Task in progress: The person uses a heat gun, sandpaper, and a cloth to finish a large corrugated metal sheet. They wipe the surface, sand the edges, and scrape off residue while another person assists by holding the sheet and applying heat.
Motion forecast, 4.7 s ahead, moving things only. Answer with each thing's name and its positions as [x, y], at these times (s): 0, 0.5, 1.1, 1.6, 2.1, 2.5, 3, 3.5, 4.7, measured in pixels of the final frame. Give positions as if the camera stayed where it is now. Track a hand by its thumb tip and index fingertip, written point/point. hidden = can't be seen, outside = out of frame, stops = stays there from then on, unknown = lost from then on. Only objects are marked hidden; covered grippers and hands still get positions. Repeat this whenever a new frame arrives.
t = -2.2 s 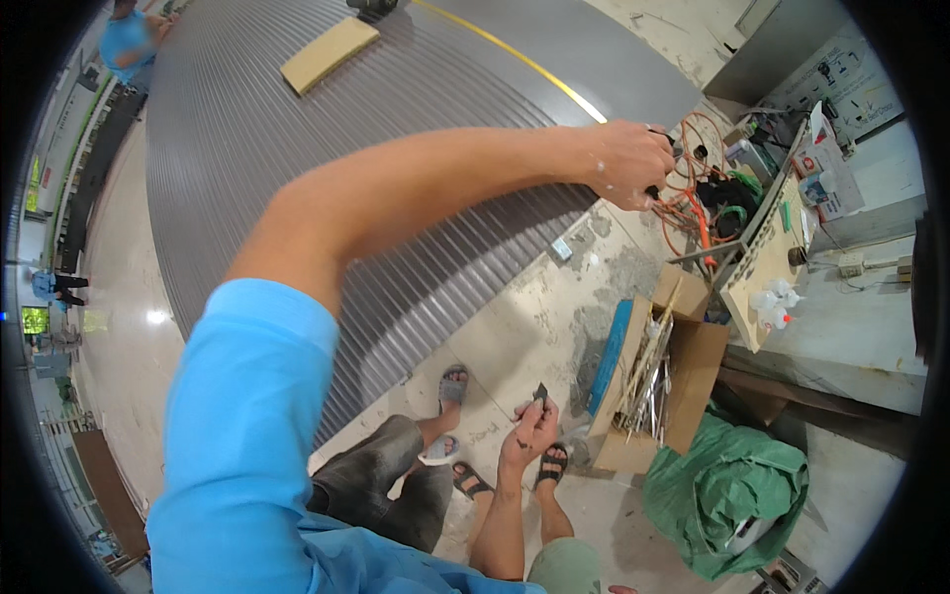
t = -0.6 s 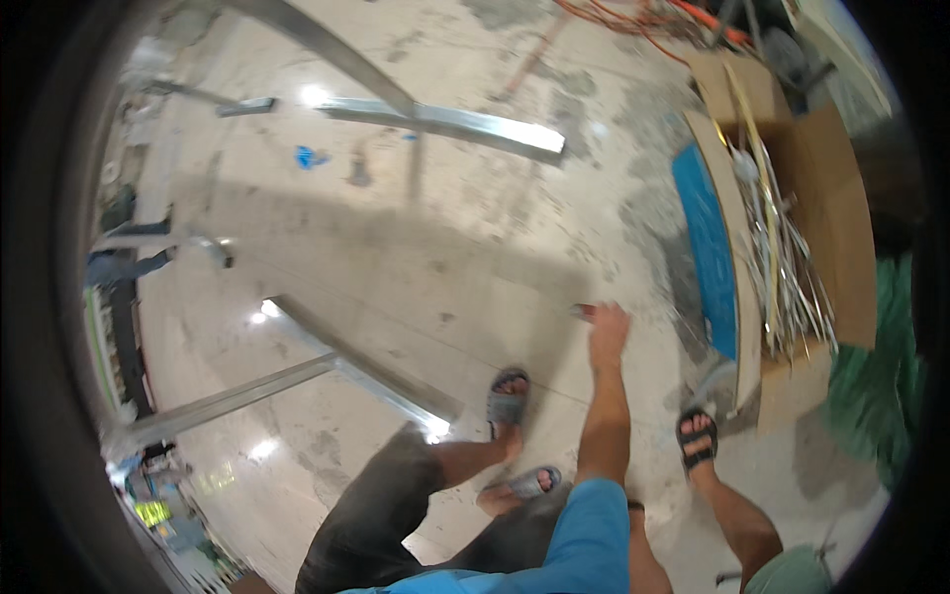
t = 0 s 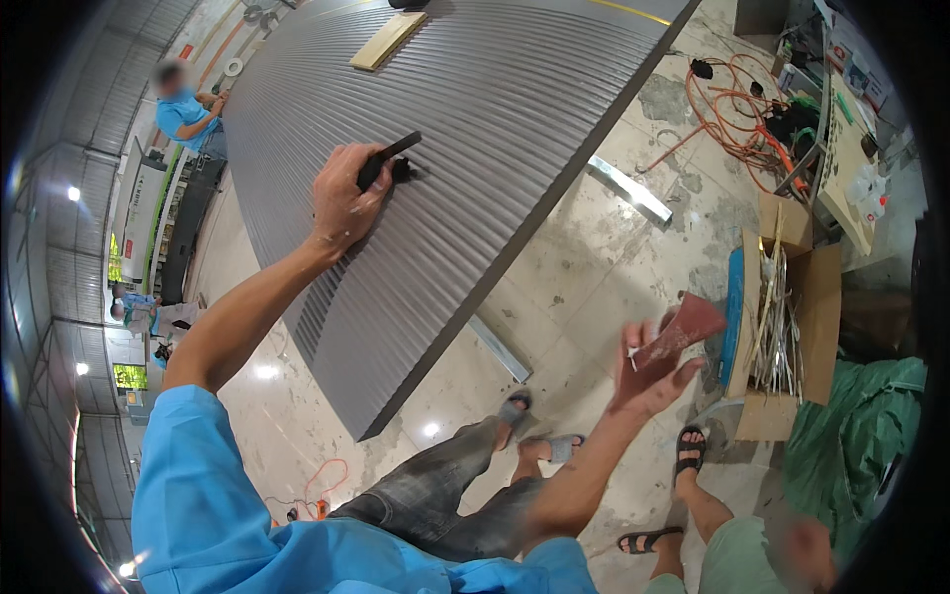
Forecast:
red sandpaper sheet: [683, 330] [528, 297] [455, 339] [501, 288] [480, 323] [410, 448] [432, 378] [507, 295] [597, 186]
black cloth: [386, 171] [390, 172] [392, 166] [395, 163] [398, 161] [399, 160] [398, 163] [396, 169] [377, 189]
flat metal scraper blade: [392, 150] [398, 147] [405, 142] [409, 139] [410, 137] [410, 136] [411, 139] [410, 145] [378, 178]
right hand: [682, 361]/[688, 325] [507, 311]/[504, 287] [424, 364]/[419, 351] [469, 314]/[471, 297] [461, 344]/[456, 323] [376, 470]/[367, 462] [396, 401]/[383, 390] [475, 322]/[458, 298] [558, 217]/[558, 200]

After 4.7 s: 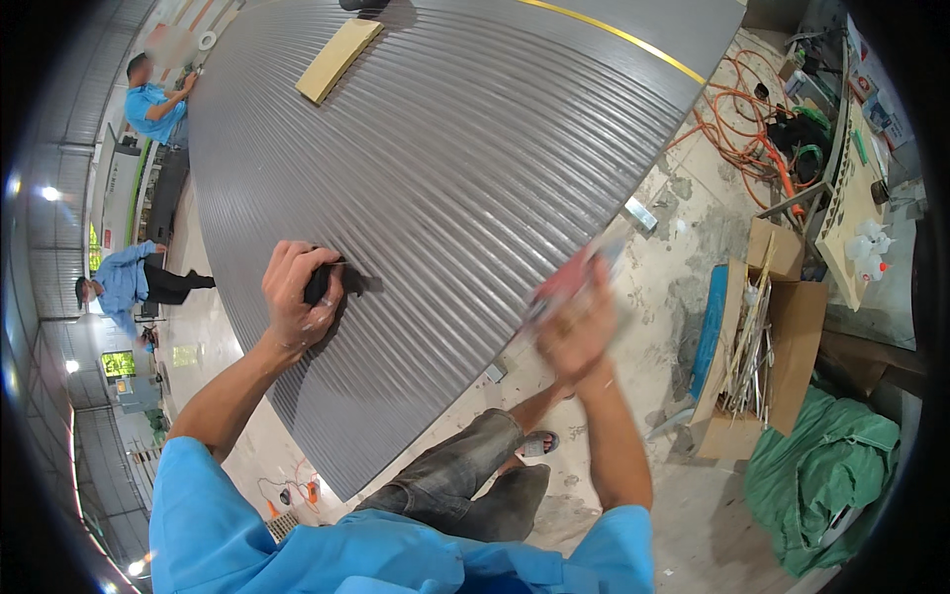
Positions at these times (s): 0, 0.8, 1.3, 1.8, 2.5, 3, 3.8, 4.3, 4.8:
red sandpaper sheet: [572, 282] [563, 278] [555, 269] [583, 240] [674, 329] [722, 231] [722, 74] [714, 95] [770, 58]
black cloth: [330, 281] [324, 288] [321, 290] [317, 290] [317, 292] [320, 292] [319, 302] [326, 297] [502, 64]
flat metal scraper blade: [330, 267] [325, 271] [320, 273] [319, 272] [319, 276] [323, 275] [325, 289] [335, 283] [494, 54]
left hand: [335, 269]/[332, 257] [322, 279]/[321, 262] [317, 283]/[319, 262] [317, 281]/[318, 261] [317, 286]/[316, 264] [321, 282]/[317, 264] [322, 296]/[317, 274] [324, 288]/[317, 263] [487, 56]/[482, 32]
right hand: [524, 313]/[525, 302] [537, 293]/[530, 288] [548, 278]/[535, 271] [563, 260]/[552, 244] [622, 375]/[656, 327] [706, 246]/[734, 221] [716, 89]/[713, 52] [726, 108]/[705, 63] [762, 79]/[755, 41]

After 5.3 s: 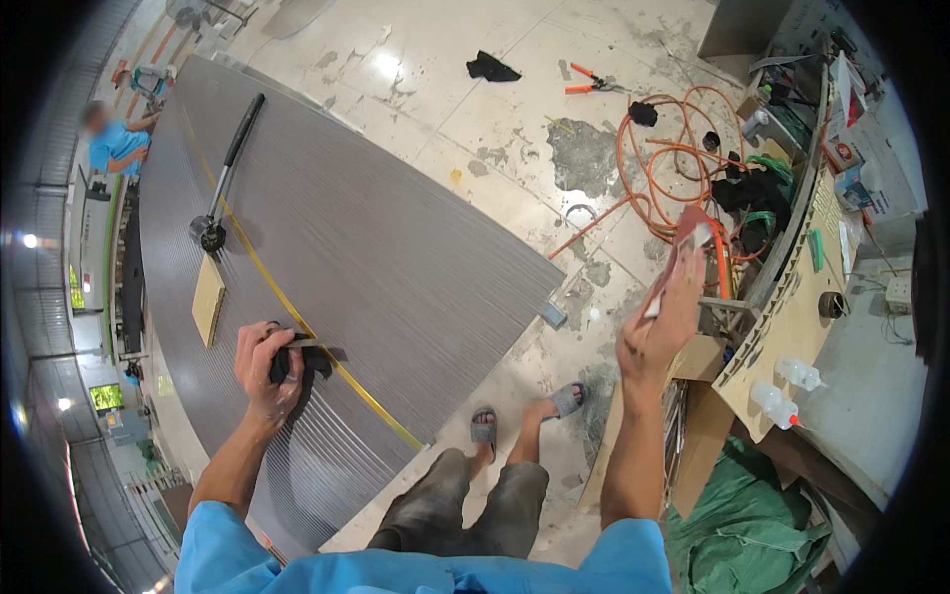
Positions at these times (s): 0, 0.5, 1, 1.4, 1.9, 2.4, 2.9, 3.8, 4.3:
red sandpaper sheet: [683, 252] [585, 395] [513, 419] [376, 339] [257, 320] stops
black cloth: [294, 361] [289, 353] [500, 502] [359, 389] [359, 314] [407, 289] stops
flat metal scraper blade: [300, 343] [282, 342] [541, 432] [629, 144] [520, 231] [518, 225] [524, 228] [534, 236] [522, 229]
left hand: [293, 344]/[286, 334] [278, 340]/[267, 331] [513, 473]/[522, 461] [350, 383]/[356, 358] [429, 304]/[406, 282] [507, 280]/[498, 258] [515, 275]/[505, 261] [524, 285]/[510, 261] [522, 279]/[502, 247]
right hand: [648, 288]/[674, 248] [604, 408]/[615, 373] [537, 412]/[531, 374] [637, 162]/[601, 162] [518, 218]/[533, 223] [522, 221]/[530, 224] [529, 226]/[539, 228] [538, 235]/[550, 237] [527, 228]/[540, 231]

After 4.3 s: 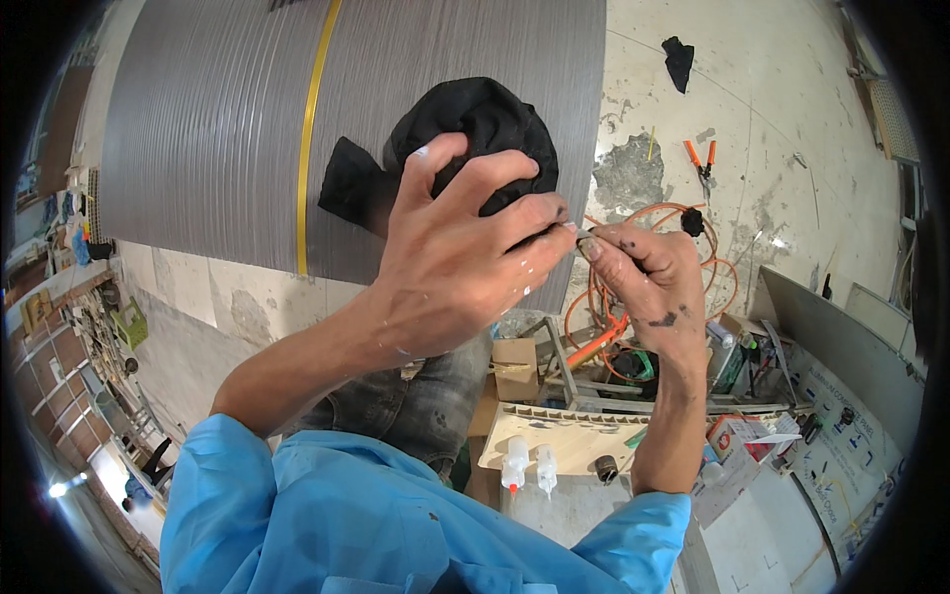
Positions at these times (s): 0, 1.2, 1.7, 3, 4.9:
black cloth: [457, 141] [462, 176] [465, 188] [436, 159] [442, 267]
flat metal scraper blade: [580, 235] [567, 280] [571, 296] [684, 263] [561, 305]
left hand: [534, 263]/[560, 236] [525, 305]/[539, 283] [518, 318]/[534, 300] [507, 266]/[529, 210] [421, 245]/[421, 214]
right hand: [587, 247]/[585, 250] [574, 294]/[576, 289] [573, 313]/[571, 311] [700, 258]/[684, 249] [573, 309]/[577, 309]

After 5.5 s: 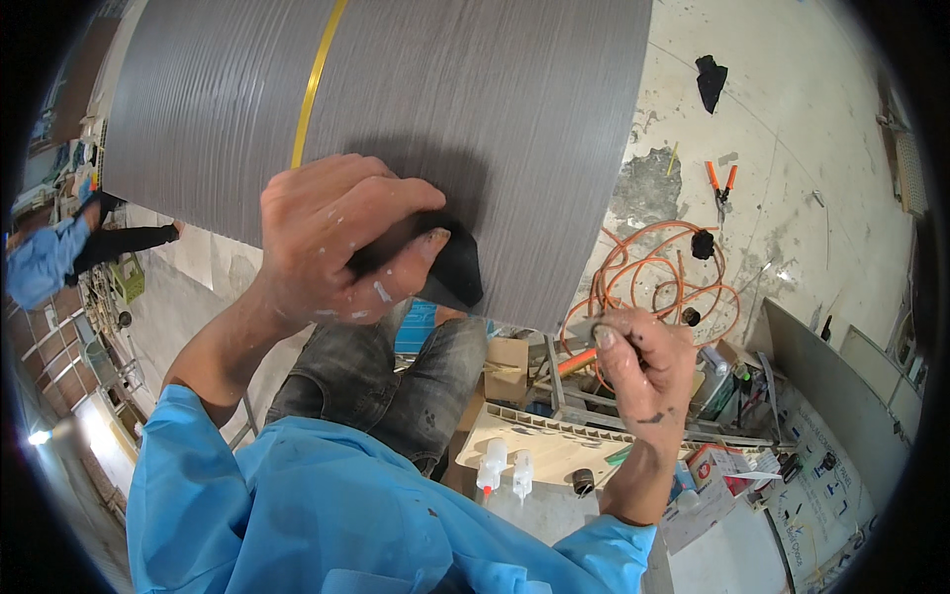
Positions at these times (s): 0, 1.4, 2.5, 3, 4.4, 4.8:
black cloth: [442, 260] [442, 259] [437, 261] [438, 264] [460, 211] [460, 156]
flat metal scraper blade: [585, 327] [615, 174] [584, 216] [562, 253] [583, 392] [529, 373]
left hand: [423, 236]/[426, 203] [434, 240]/[426, 215] [432, 248]/[428, 220] [433, 252]/[429, 224] [462, 335]/[527, 328] [439, 293]/[502, 324]
right hand: [599, 337]/[593, 331] [620, 198]/[615, 160] [589, 279]/[582, 232] [577, 291]/[561, 259] [601, 394]/[593, 379] [500, 377]/[541, 363]

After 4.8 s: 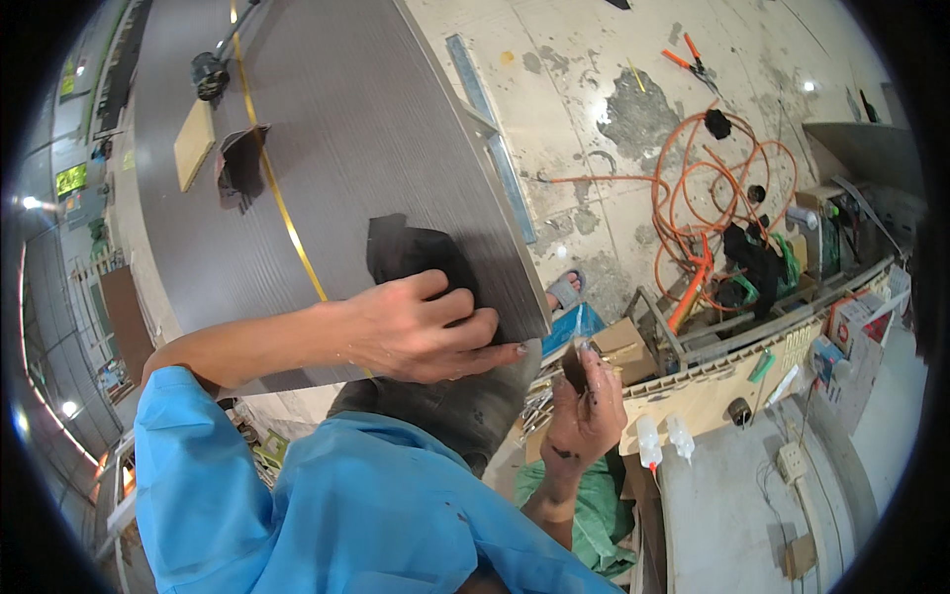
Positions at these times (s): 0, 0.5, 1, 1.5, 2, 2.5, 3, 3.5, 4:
black cloth: [419, 260] [423, 267] [423, 269] [414, 196] [417, 345] [399, 334] [398, 325] stops
flat metal scraper blade: [574, 364] [552, 340] [554, 333] [650, 278] [572, 359] [537, 319] [538, 308] [544, 314] [535, 310]
left hand: [468, 348]/[515, 346] [495, 348]/[517, 334] [507, 346]/[504, 326] [525, 288]/[546, 261] [431, 408]/[441, 397] [405, 369]/[428, 362] [407, 372]/[427, 364] [397, 375]/[418, 366] [397, 372]/[419, 367]
right hand: [556, 378]/[577, 352] [554, 364]/[561, 335] [569, 361]/[562, 328] [645, 286]/[649, 264] [583, 356]/[581, 333] [548, 320]/[554, 294] [534, 322]/[543, 305] [541, 318]/[550, 303] [544, 313]/[550, 301]

